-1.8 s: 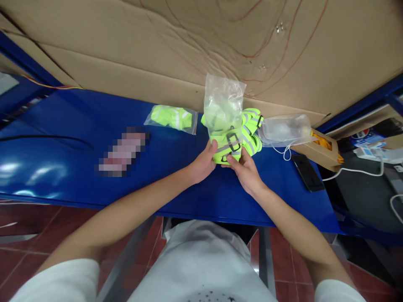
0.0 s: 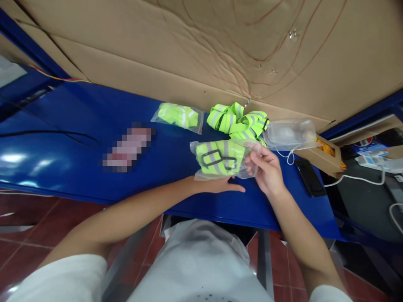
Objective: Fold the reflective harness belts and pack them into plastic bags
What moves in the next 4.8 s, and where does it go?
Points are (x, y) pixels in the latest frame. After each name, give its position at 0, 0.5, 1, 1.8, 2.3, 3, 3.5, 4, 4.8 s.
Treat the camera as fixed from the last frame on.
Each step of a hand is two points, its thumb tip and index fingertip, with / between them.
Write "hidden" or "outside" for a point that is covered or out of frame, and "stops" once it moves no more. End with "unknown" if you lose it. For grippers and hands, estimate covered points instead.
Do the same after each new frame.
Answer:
clear plastic zip bag: (222, 159) (230, 171) (224, 168) (218, 155) (217, 157) (220, 162) (221, 168) (212, 178) (215, 179)
neon reflective harness belt: (219, 158) (228, 173) (221, 173) (213, 159) (212, 163) (216, 168) (217, 173) (208, 181) (212, 181)
left hand: (245, 188)/(248, 175) (237, 160)/(240, 154) (234, 143)/(232, 151) (221, 125)/(223, 133) (220, 125)/(220, 133) (232, 142)/(227, 137) (237, 149)/(232, 146) (232, 156)/(229, 155) (232, 151)/(225, 161)
right hand: (248, 153)/(246, 147) (248, 155)/(245, 150) (242, 158)/(241, 164) (246, 149)/(245, 155) (246, 152)/(247, 157) (247, 156)/(249, 161) (243, 157)/(246, 162) (231, 160)/(234, 166) (231, 161)/(233, 165)

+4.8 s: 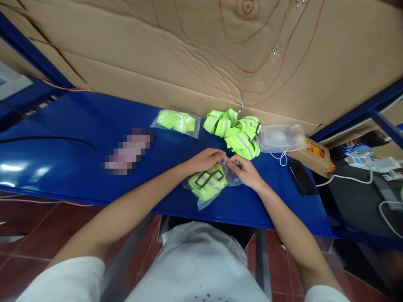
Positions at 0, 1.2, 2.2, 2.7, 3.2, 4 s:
left hand: (228, 154)/(221, 163) (223, 155)/(224, 159) (224, 159)/(227, 160) stops

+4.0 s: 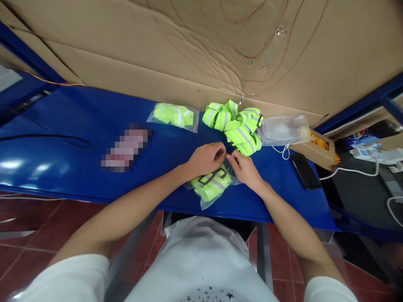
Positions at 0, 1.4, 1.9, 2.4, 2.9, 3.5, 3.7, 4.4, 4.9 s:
clear plastic zip bag: (213, 182) (220, 180) (216, 172) (216, 176) (216, 177) (222, 168) (222, 159) (167, 93) (158, 95)
neon reflective harness belt: (212, 183) (217, 183) (214, 175) (214, 178) (215, 178) (218, 171) (218, 163) (162, 92) (155, 97)
left hand: (224, 155)/(224, 156) (231, 151)/(231, 152) (227, 143)/(223, 149) (232, 149)/(228, 151) (232, 153)/(228, 153) (230, 171)/(231, 147) (230, 165)/(227, 142) (183, 99)/(189, 79) (254, 129)/(257, 111)
right hand: (227, 157)/(234, 164) (231, 153)/(232, 159) (232, 154)/(233, 160) (232, 155)/(232, 157) (232, 156)/(232, 158) (239, 149)/(241, 153) (239, 151)/(246, 159) (226, 163)/(224, 163) (226, 163)/(223, 163)

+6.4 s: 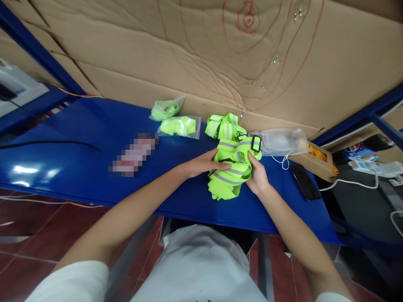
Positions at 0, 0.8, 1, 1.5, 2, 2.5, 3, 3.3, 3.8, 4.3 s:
neon reflective harness belt: (232, 167) (245, 163) (236, 168) (226, 176) (230, 169) (237, 164) (231, 175) (237, 173) (234, 183) (240, 183)
left hand: (231, 168)/(234, 154) (222, 152)/(220, 146) (221, 149)/(219, 142) (224, 150)/(227, 145) (223, 148)/(219, 137) (220, 143)/(215, 138) (220, 163)/(222, 147) (226, 161)/(227, 139) (225, 165)/(228, 164) (226, 169)/(234, 161)
right hand: (246, 152)/(237, 152) (273, 154)/(261, 156) (252, 166)/(252, 171) (232, 163)/(228, 157) (239, 168)/(232, 171) (235, 169)/(228, 171) (225, 173)/(230, 152) (234, 169)/(233, 150) (236, 166)/(229, 160) (241, 159)/(239, 154)

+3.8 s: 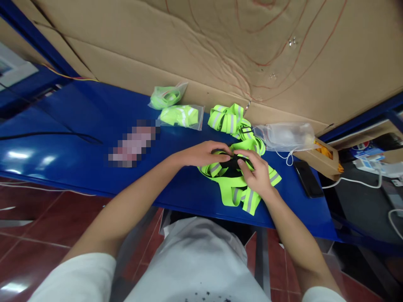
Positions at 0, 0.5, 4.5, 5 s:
neon reflective harness belt: (238, 178) (244, 178) (210, 171) (215, 162)
right hand: (241, 160)/(234, 154) (246, 153)/(244, 147) (388, 214)/outside (367, 203)/(377, 203)

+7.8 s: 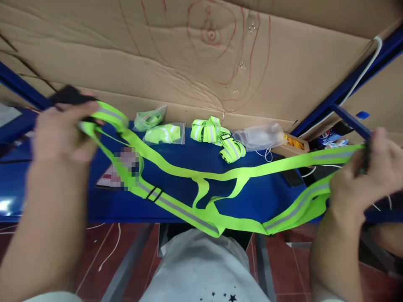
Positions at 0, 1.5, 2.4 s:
left hand: (119, 98)/(111, 97) (216, 164)/(219, 147) (222, 180)/(226, 160)
right hand: (341, 153)/(355, 126) (218, 174)/(217, 157) (226, 168)/(222, 169)

